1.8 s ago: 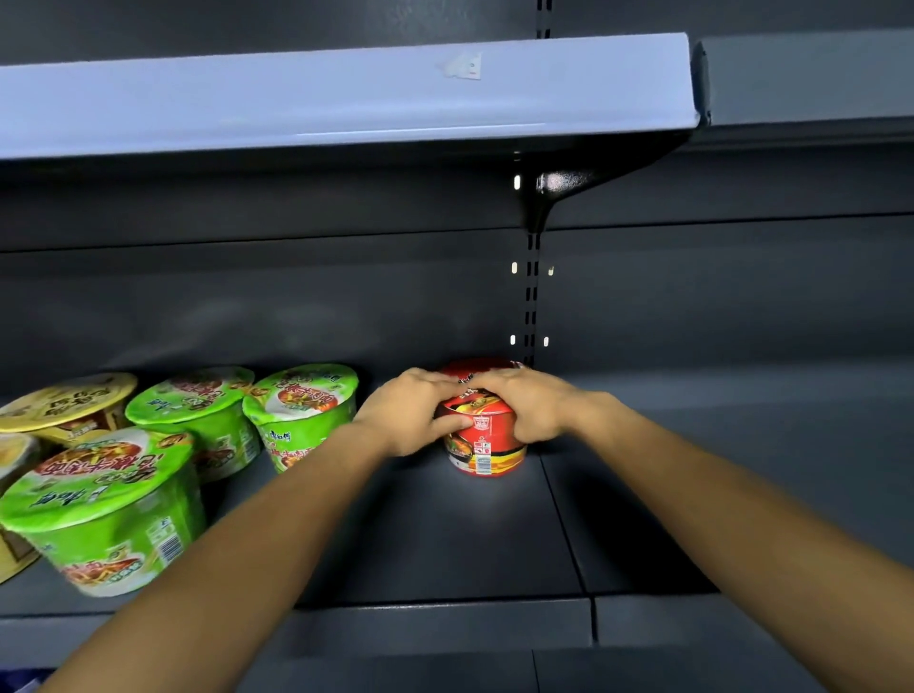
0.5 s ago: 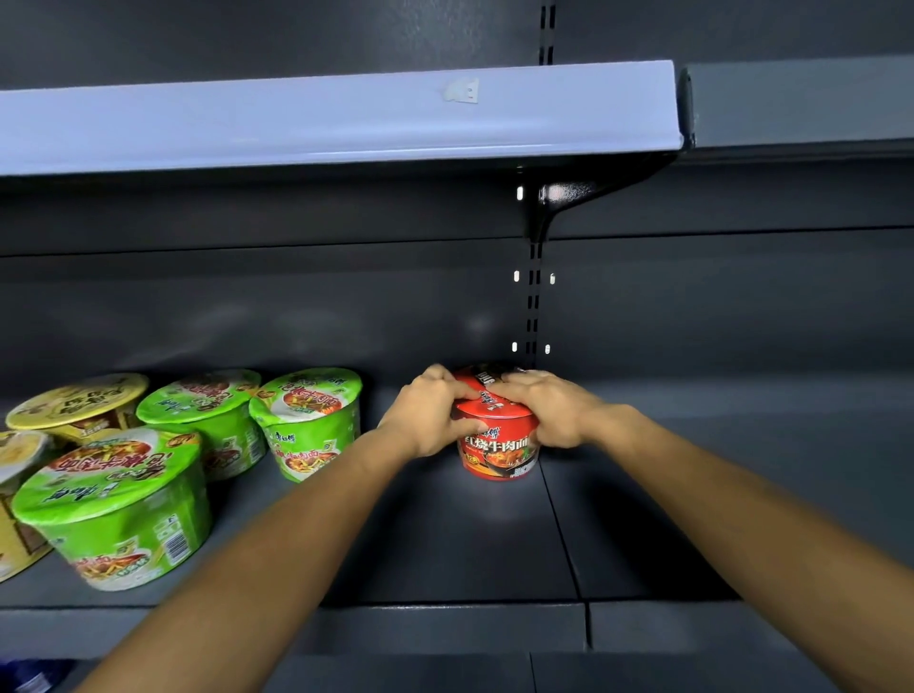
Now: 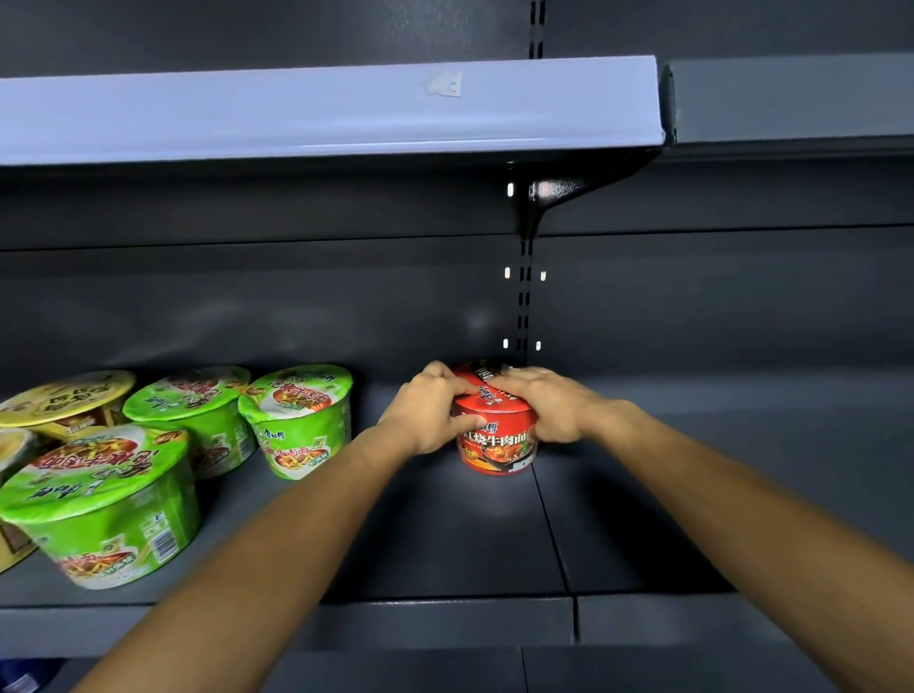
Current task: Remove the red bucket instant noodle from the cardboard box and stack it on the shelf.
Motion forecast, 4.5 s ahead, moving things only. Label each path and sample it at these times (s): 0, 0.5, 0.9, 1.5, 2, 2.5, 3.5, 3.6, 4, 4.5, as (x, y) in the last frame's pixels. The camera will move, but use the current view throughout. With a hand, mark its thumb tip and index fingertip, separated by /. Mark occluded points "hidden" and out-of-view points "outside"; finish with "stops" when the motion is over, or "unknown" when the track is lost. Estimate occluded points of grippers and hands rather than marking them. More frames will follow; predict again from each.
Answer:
left hand: (483, 420)/(474, 383) (486, 420)/(475, 383) (494, 420)/(481, 384) (482, 417)/(474, 382) (439, 412)/(448, 369) (380, 484)/(392, 470) outside outside unknown
right hand: (525, 432)/(487, 370) (524, 431)/(486, 370) (525, 429)/(485, 371) (533, 425)/(504, 371) (555, 421)/(533, 359) (490, 447)/(482, 409) outside outside outside outside

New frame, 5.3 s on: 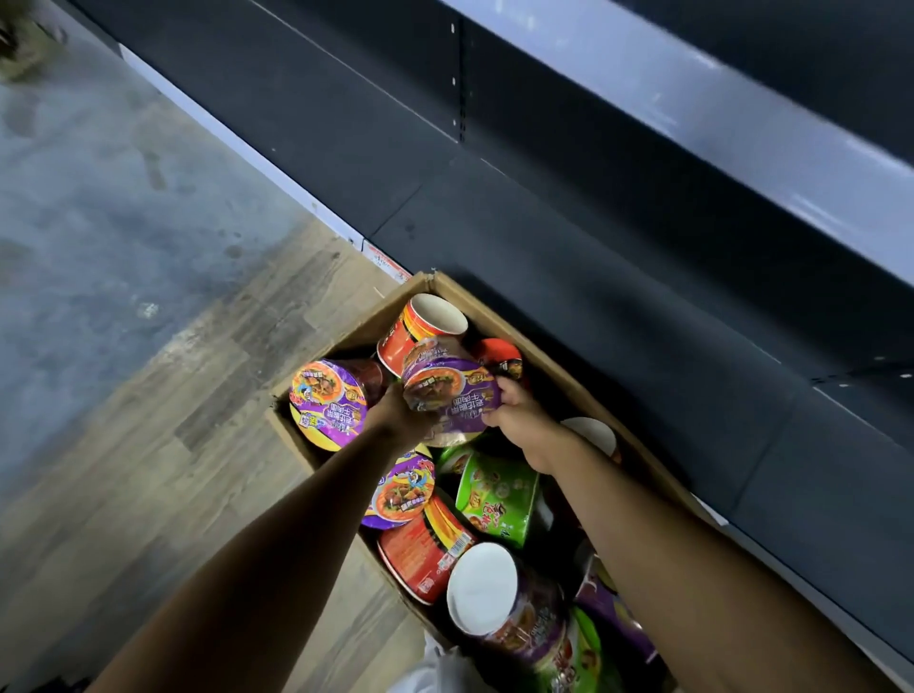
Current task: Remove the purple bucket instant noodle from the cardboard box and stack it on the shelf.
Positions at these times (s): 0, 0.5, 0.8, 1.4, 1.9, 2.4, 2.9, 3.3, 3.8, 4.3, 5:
purple instant noodle bucket: (448, 390) (560, 409) (839, 469) hidden hidden hidden hidden hidden hidden hidden hidden
left hand: (443, 413)/(419, 385) (532, 411)/(507, 385) unknown
right hand: (482, 421)/(481, 387) (598, 404)/(603, 385) (865, 415)/(908, 437) unknown

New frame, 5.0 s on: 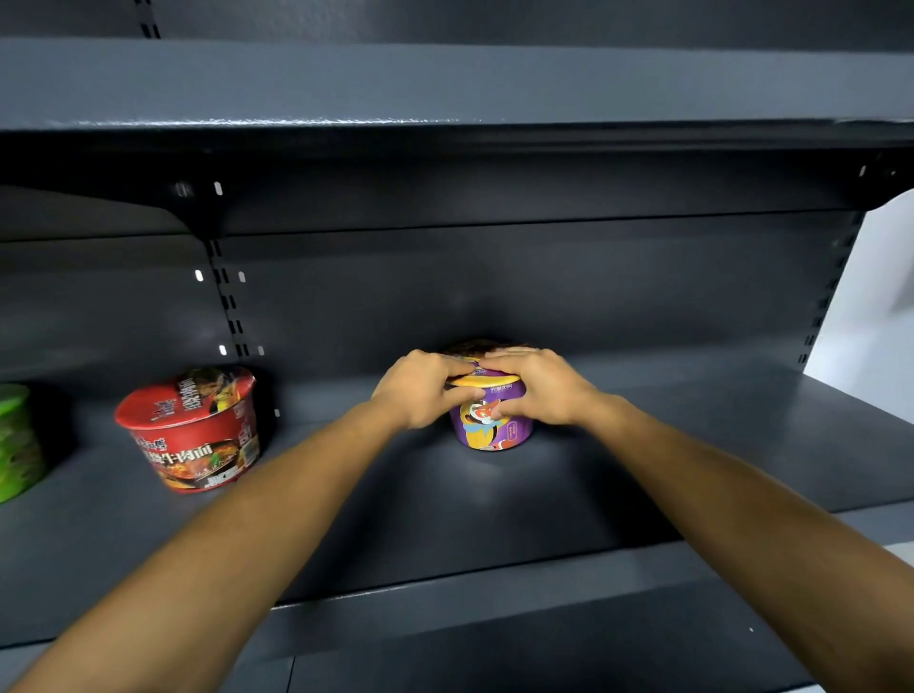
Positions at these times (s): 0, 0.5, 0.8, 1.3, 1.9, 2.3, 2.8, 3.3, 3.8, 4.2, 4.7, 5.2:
purple instant noodle bucket: (491, 402) (505, 397) (504, 403) (504, 405) (508, 405) (503, 403) (509, 403) (509, 403) (508, 403) (511, 396) stops
left hand: (482, 391)/(478, 365) (502, 395)/(496, 366) (473, 404)/(486, 350) (497, 403)/(484, 362) (467, 401)/(485, 347) (492, 401)/(482, 361) (492, 397)/(486, 370) (497, 401)/(491, 374) (489, 400)/(488, 371) (418, 363)/(436, 356) (155, 417)/(184, 406) outside
right hand: (487, 410)/(478, 354) (505, 411)/(495, 354) (519, 415)/(497, 361) (491, 412)/(494, 369) (541, 401)/(504, 367) (517, 405)/(492, 362) (535, 412)/(501, 363) (536, 409)/(501, 363) (533, 417)/(500, 364) (449, 356)/(442, 345) (199, 418)/(192, 425) outside

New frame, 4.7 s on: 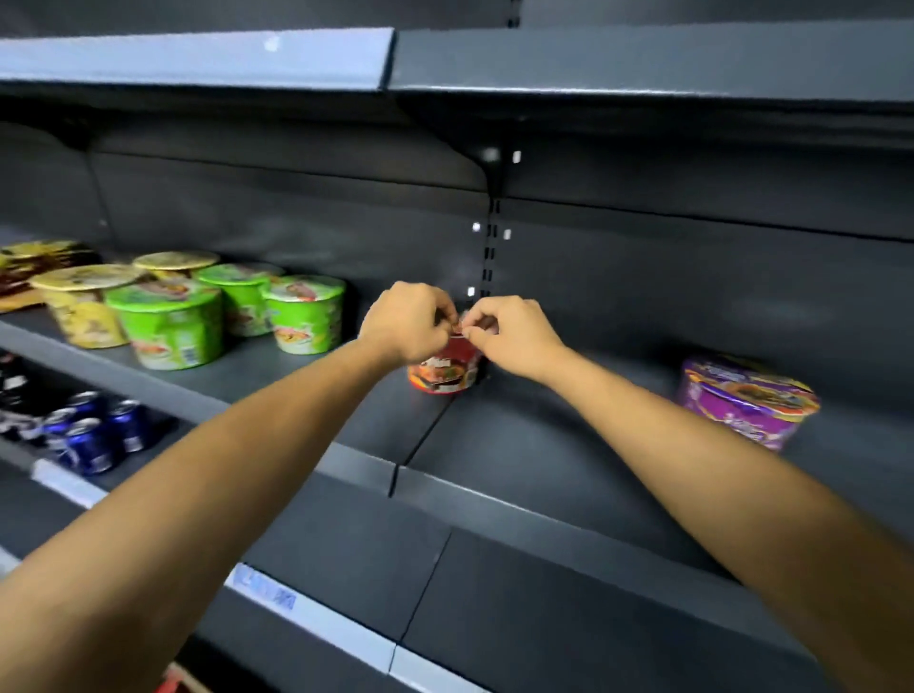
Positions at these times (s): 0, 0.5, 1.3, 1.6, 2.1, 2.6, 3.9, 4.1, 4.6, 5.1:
purple instant noodle bucket: hidden outside outside outside outside outside (99, 505) (179, 462) (463, 467) (708, 490)
left hand: (439, 322)/(455, 321) (216, 439)/(233, 431) outside outside outside outside (119, 462)/(120, 506) (199, 384)/(231, 425) (461, 380)/(476, 400) (679, 428)/(693, 379)
right hand: (465, 333)/(461, 336) (231, 453)/(223, 449) outside outside outside outside (126, 436)/(142, 446) (208, 385)/(229, 401) (466, 367)/(495, 395) (700, 394)/(732, 412)

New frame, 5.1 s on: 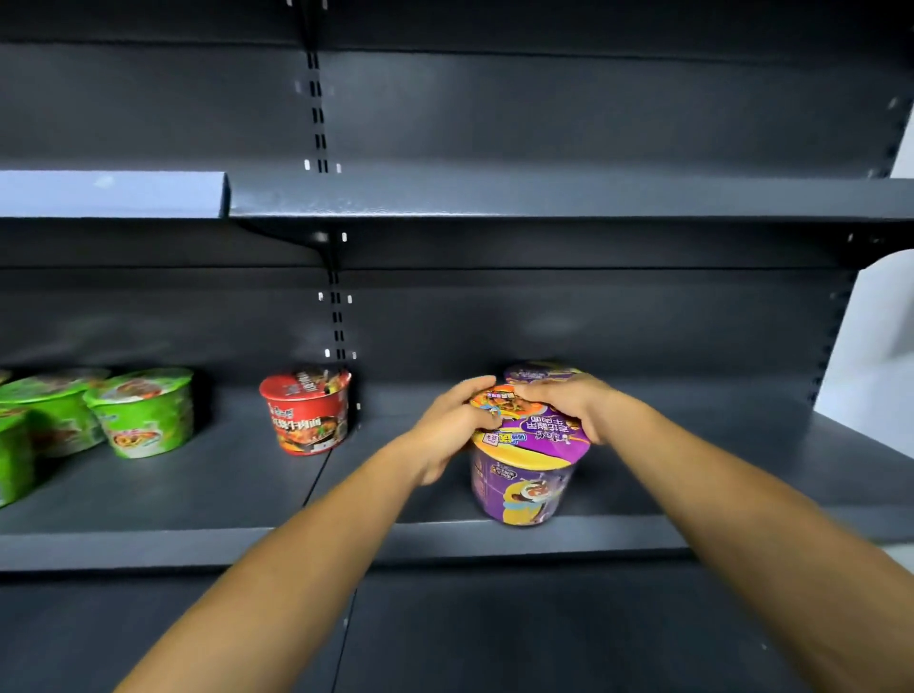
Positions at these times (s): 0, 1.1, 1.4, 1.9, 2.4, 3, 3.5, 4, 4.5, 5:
purple instant noodle bucket: (524, 456) (560, 462) stops
left hand: (499, 420)/(501, 384) (527, 466)/(535, 401) (537, 469)/(535, 412) (537, 470)/(551, 398) (567, 477)/(546, 416) (555, 454)/(554, 408) (565, 461)/(557, 414) (556, 455)/(559, 411) stops
right hand: (507, 393)/(533, 400) (529, 452)/(551, 446) (528, 463)/(562, 442) (603, 466)/(554, 424) (555, 471)/(569, 434) (582, 473)/(546, 405) (573, 473)/(554, 420) (572, 472)/(551, 415) (572, 474)/(550, 409) (574, 469)/(548, 405)

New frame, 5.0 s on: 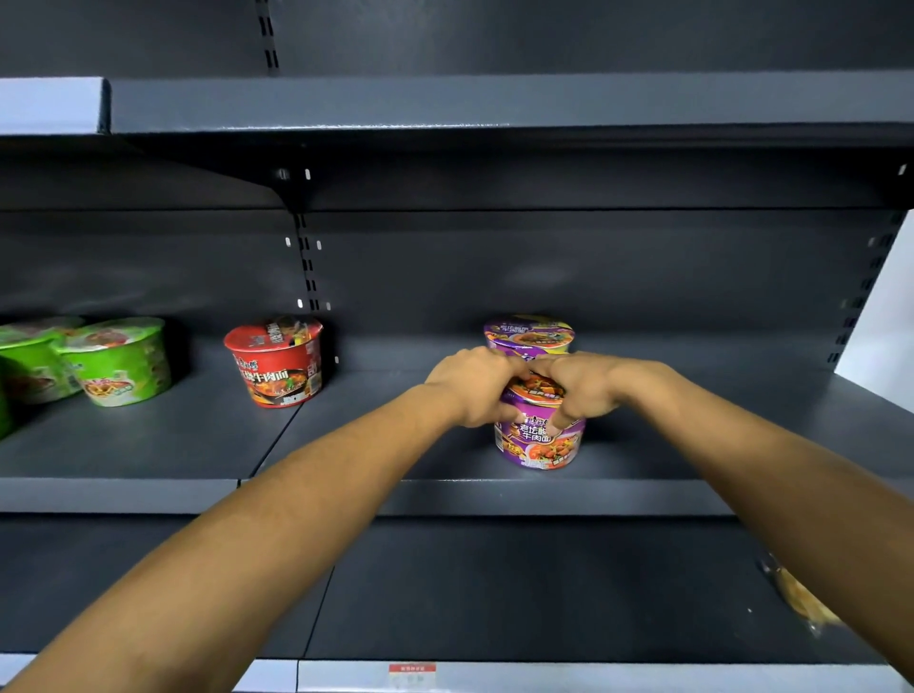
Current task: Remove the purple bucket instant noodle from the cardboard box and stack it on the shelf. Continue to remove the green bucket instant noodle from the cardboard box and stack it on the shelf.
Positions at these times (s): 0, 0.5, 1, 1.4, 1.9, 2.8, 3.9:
left hand: (521, 413)/(528, 367) (525, 417)/(529, 368) (539, 413)/(535, 370) (539, 416)/(534, 370) (472, 393)/(500, 353) (45, 607)/(87, 574) outside
right hand: (542, 429)/(523, 361) (548, 430)/(524, 361) (562, 426)/(523, 366) (568, 430)/(525, 367) (546, 382)/(506, 358) (86, 577)/(86, 567) outside

